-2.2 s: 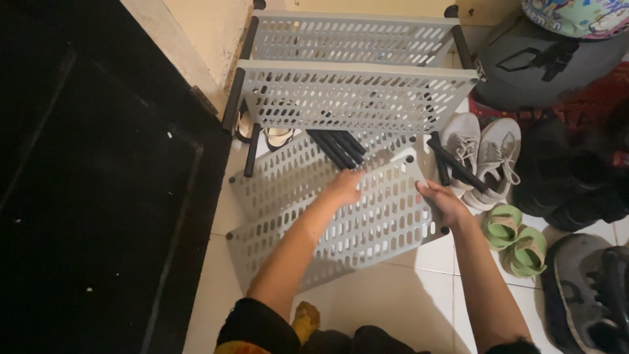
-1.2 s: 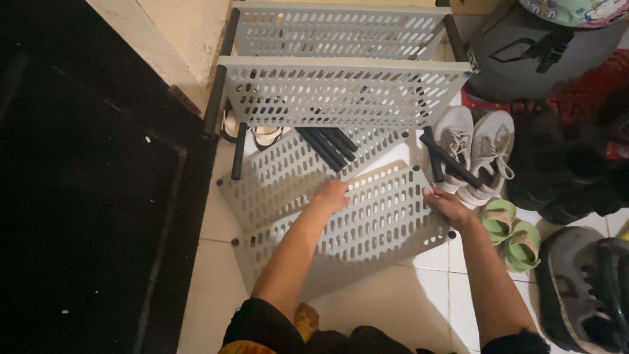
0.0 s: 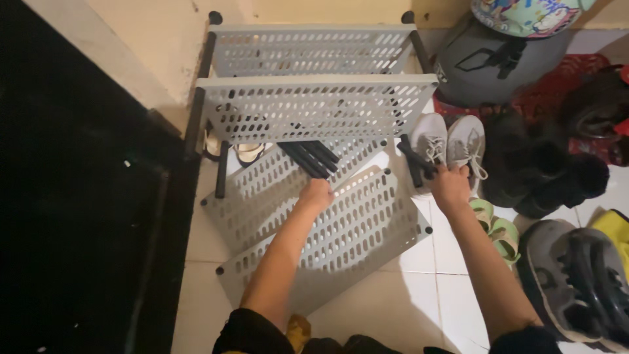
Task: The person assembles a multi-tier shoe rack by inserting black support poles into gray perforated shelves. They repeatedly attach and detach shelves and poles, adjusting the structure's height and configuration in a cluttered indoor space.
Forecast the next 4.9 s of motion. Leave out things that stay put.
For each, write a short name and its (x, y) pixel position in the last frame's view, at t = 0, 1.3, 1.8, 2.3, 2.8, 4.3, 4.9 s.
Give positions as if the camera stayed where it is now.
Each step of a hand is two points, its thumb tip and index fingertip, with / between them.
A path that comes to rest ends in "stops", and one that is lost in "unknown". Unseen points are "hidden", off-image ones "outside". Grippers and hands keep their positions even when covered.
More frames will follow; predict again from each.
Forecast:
partly assembled gray shoe rack: (314, 88) (303, 91) (305, 75) (306, 72) (305, 74) (307, 88) (316, 91)
black support pole: (425, 164) (388, 189) stops
black support pole: (412, 163) (407, 160) (409, 148) (410, 155) (408, 155) (382, 183) (384, 195)
left hand: (332, 195)/(329, 193) (353, 132)/(357, 138) (367, 127)/(358, 126) (369, 123)/(360, 121) (372, 125)/(362, 123) (376, 133)/(372, 131) (373, 128)/(374, 133)
right hand: (432, 177)/(438, 166) (396, 137)/(396, 143) (404, 125)/(396, 133) (402, 130)/(398, 143) (404, 145)/(414, 143) (379, 191)/(384, 178) (378, 202)/(369, 179)

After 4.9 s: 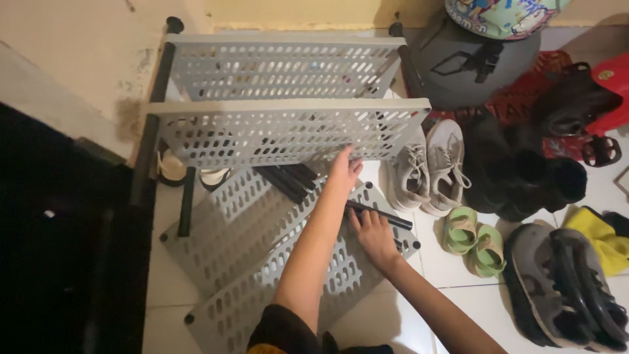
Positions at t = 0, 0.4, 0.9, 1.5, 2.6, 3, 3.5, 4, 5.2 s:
partly assembled gray shoe rack: (287, 111) (298, 109) (285, 122) (280, 120) (263, 131) (266, 115) (262, 108) (212, 125) (230, 120)
black support pole: (374, 228) (350, 244) stops
black support pole: (143, 159) (143, 159) (143, 159) (112, 191) (69, 220) (83, 209) (172, 264) (203, 256) (189, 268)
black support pole: (187, 202) (187, 202) (187, 202) (187, 202) (187, 202) (187, 202) (187, 202) (187, 202) (180, 243)
left hand: (352, 146)/(352, 149) (339, 145)/(340, 145) (288, 152)/(294, 153) (137, 172)/(118, 167) (110, 194)/(85, 178) (126, 176)/(106, 169) (207, 243)/(213, 246) (223, 246)/(214, 228) (186, 232)/(164, 222)
right hand: (366, 234)/(355, 209) (341, 293)/(327, 279) (295, 305)/(293, 295) (253, 159)/(263, 157) (151, 163)/(118, 139) (148, 150)/(120, 131) (151, 154)/(125, 129) (140, 167)/(107, 147) (146, 167)/(130, 141)

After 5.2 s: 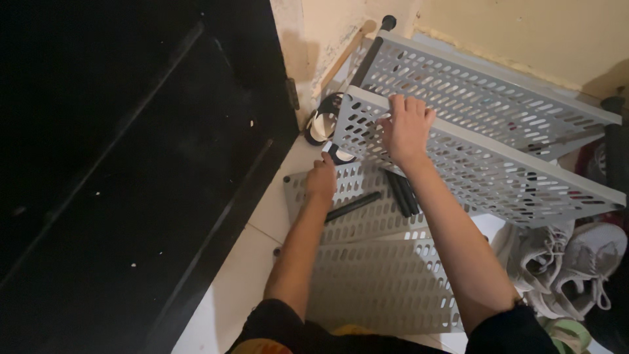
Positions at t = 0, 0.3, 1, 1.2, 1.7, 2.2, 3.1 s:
partly assembled gray shoe rack: (477, 140) (478, 141) (463, 147) (469, 150) (459, 148) (463, 143) (464, 153)
black support pole: (318, 177) (324, 181) (341, 198) (344, 198) (350, 200) (345, 194) (322, 207)
left hand: (327, 173)/(320, 155) (330, 173)/(333, 176) (336, 199)/(338, 183) (337, 201)/(338, 190) (345, 193)/(342, 179) (349, 192)/(346, 183) (390, 175)/(371, 152)
right hand: (380, 123)/(391, 101) (383, 123)/(394, 101) (439, 153)/(456, 118) (463, 171)/(487, 141) (470, 172)/(480, 152) (481, 174)/(498, 150) (483, 177)/(504, 165)

